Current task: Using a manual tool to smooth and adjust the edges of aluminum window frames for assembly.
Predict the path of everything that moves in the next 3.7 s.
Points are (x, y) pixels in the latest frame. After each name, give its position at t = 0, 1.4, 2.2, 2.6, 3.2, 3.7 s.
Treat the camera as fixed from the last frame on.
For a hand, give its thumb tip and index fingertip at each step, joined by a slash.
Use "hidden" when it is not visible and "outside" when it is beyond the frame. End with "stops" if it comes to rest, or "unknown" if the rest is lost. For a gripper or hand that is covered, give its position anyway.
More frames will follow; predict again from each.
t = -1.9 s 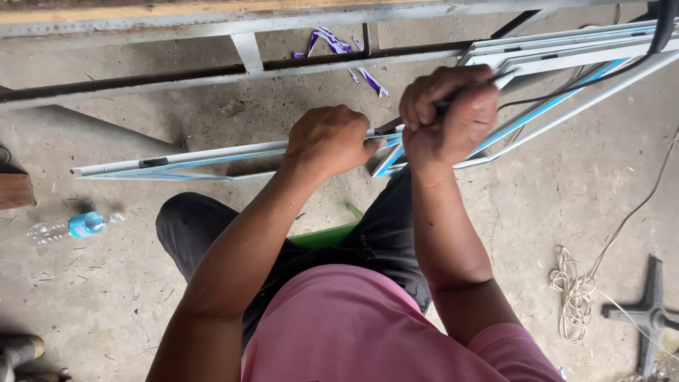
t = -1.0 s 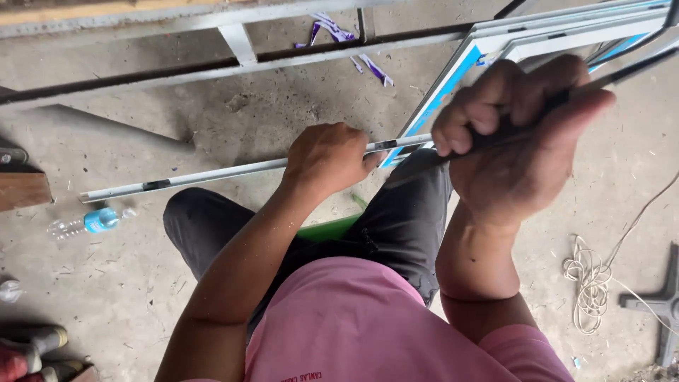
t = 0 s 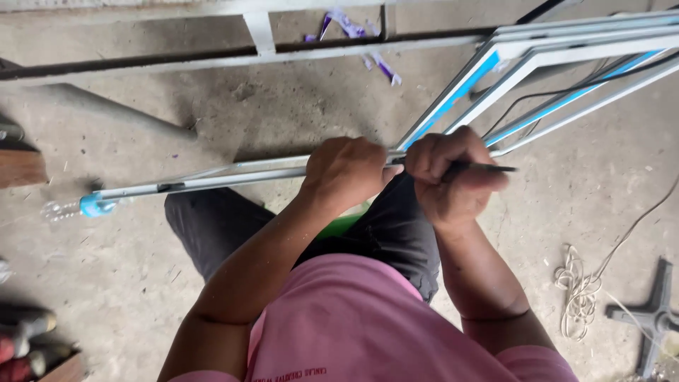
aluminum window frame: (271, 175) (268, 170) (269, 172) (269, 180) (268, 189) (268, 174)
flat metal file: (451, 167) (471, 181) (469, 172) (543, 184) (459, 173) (466, 170)
left hand: (393, 165)/(368, 170) (396, 167)/(375, 159) (398, 166)/(375, 161) (397, 176)/(370, 174) (388, 178)/(368, 180) (385, 167)/(367, 163)
right hand: (509, 184)/(434, 173) (532, 207)/(462, 183) (523, 196)/(456, 174) (636, 244)/(617, 230) (478, 161)/(450, 168) (491, 167)/(453, 174)

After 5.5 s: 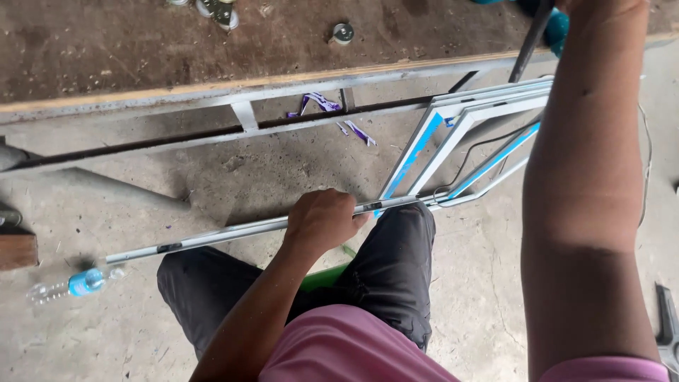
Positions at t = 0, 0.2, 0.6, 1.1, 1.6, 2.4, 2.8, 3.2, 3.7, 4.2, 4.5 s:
aluminum window frame: (265, 225) (263, 222) (263, 226) (263, 229) (259, 228) (262, 232) (266, 231) (263, 229) (269, 231) (265, 240) (267, 232)
flat metal file: hidden hidden hidden (445, 199) (428, 196) (409, 198) (411, 202) (407, 200) (423, 207) (430, 217) (456, 213)
left hand: (367, 214)/(344, 214) (365, 213)/(345, 216) (372, 215)/(346, 215) (372, 215)/(347, 214) (366, 212)/(349, 214) (360, 214)/(360, 218) (365, 215)/(362, 222) (363, 212)/(363, 218) (379, 215)/(359, 213) stops

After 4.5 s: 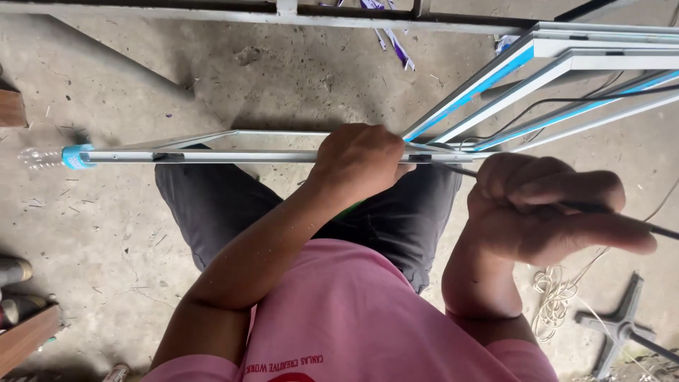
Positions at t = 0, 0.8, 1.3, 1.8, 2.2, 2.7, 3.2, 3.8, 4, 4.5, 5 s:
aluminum window frame: (281, 156) (270, 145) (279, 140) (278, 140) (280, 137) stops
flat metal file: (552, 202) (514, 165) (506, 150) (505, 140) (480, 126) (469, 145) (473, 132) (456, 138) (454, 138) (487, 137) (586, 156)
left hand: (411, 169)/(388, 158) (408, 151)/(384, 147) (406, 151)/(383, 145) (406, 148)/(382, 140) (409, 150)/(382, 144) (410, 154)/(383, 148) (410, 151)/(377, 142) (408, 155)/(379, 147) (411, 152)/(378, 146) (406, 153)/(382, 148) (412, 148)/(378, 141)
right hand: (629, 248)/(546, 192) (572, 170)/(485, 150) (547, 151)/(475, 135) (542, 114)/(468, 133) (529, 117)/(462, 128) (497, 110)/(458, 142) (492, 127)/(456, 133) (470, 138)/(458, 145) (473, 131)/(470, 146) (544, 139)/(474, 143) (675, 162)/(636, 144)

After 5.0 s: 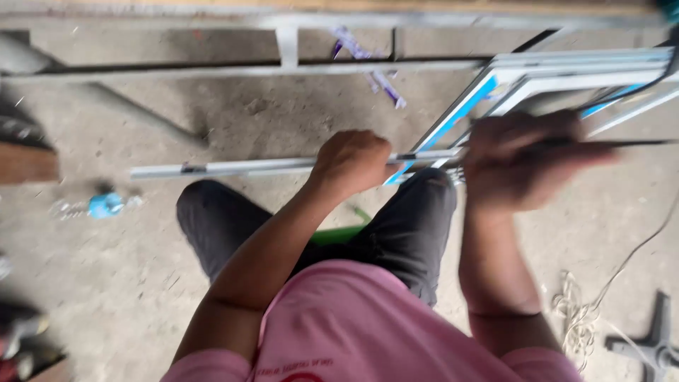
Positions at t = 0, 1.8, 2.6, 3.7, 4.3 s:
flat metal file: (541, 149) (586, 151) (450, 146) (473, 141) (479, 136)
left hand: (404, 165)/(374, 162) (406, 165)/(380, 161) (411, 165)/(393, 158) (407, 166)/(385, 160) (408, 168)/(381, 162)
right hand: (607, 144)/(579, 135) (643, 168)/(561, 158) (500, 138)/(462, 143) (530, 150)/(470, 141) (536, 143)/(472, 139)

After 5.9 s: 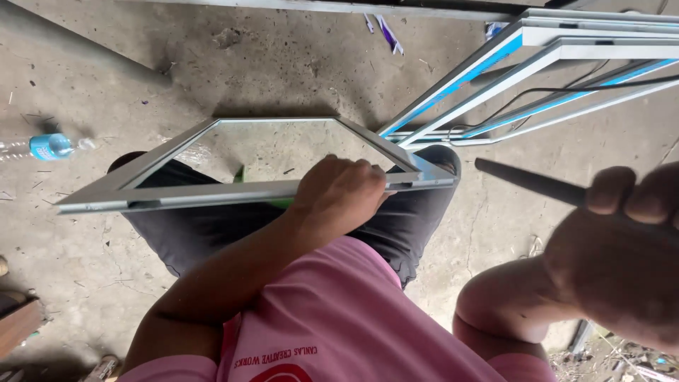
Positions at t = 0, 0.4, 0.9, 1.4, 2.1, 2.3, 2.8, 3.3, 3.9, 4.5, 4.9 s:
aluminum window frame: (265, 195) (270, 201) (271, 192) (268, 121) (218, 103) (219, 108) (214, 106) (213, 107) (229, 122) (213, 117) (211, 108)
flat metal file: (584, 197) (517, 221) (529, 234) (558, 83) outside outside stops
small metal roller wheel: hidden hidden hidden outside outside outside (375, 109) (369, 110) (373, 118) stops
left hand: (390, 193)/(369, 196) (377, 195)/(366, 201) (397, 194)/(370, 196) (413, 138)/(377, 127) (366, 126)/(321, 115) (366, 131)/(317, 125) (357, 129)/(342, 111) (357, 116)/(364, 107) (350, 106)/(353, 105) (351, 103)/(350, 102) (355, 96)/(358, 101)
right hand: outside (648, 288)/(589, 269) (572, 268)/(487, 230) outside/(648, 199) outside outside (370, 111)/(374, 97) (375, 112)/(373, 103) (375, 124)/(377, 118) (373, 133)/(373, 123) (378, 127)/(378, 115)

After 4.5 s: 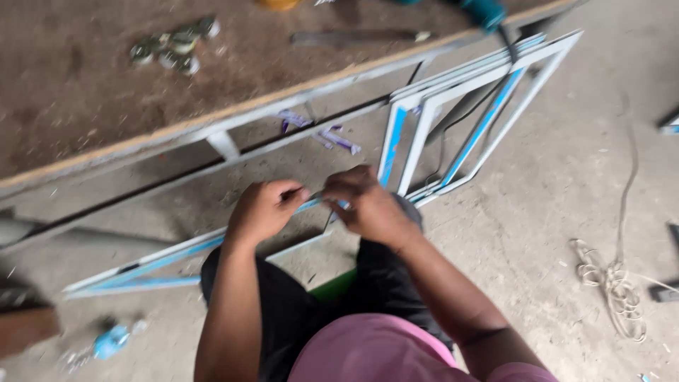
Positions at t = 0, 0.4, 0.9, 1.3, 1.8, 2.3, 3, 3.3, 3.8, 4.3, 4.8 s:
aluminum window frame: (217, 239) (216, 235) (223, 244) (228, 256) (228, 266) (233, 260) (226, 246) (229, 245) (222, 250) stops
small metal roller wheel: (315, 196) (315, 197) (314, 199) (256, 50) (257, 42) (257, 42) (269, 39) (312, 188) (303, 205) stops
left hand: (302, 193)/(304, 194) (301, 188)/(307, 191) (304, 195)/(310, 198) (319, 220)/(318, 215) (314, 223)/(322, 227) (320, 237)/(318, 236) (315, 217)/(305, 220) (311, 217)/(310, 212) stops
right hand: (323, 204)/(318, 198) (327, 200)/(322, 192) (322, 196)/(321, 193) (267, 67)/(258, 43) (329, 239)/(326, 240) (355, 219)/(355, 210) (275, 46)/(289, 55) (315, 184)/(305, 185) (313, 202)/(307, 202) stops

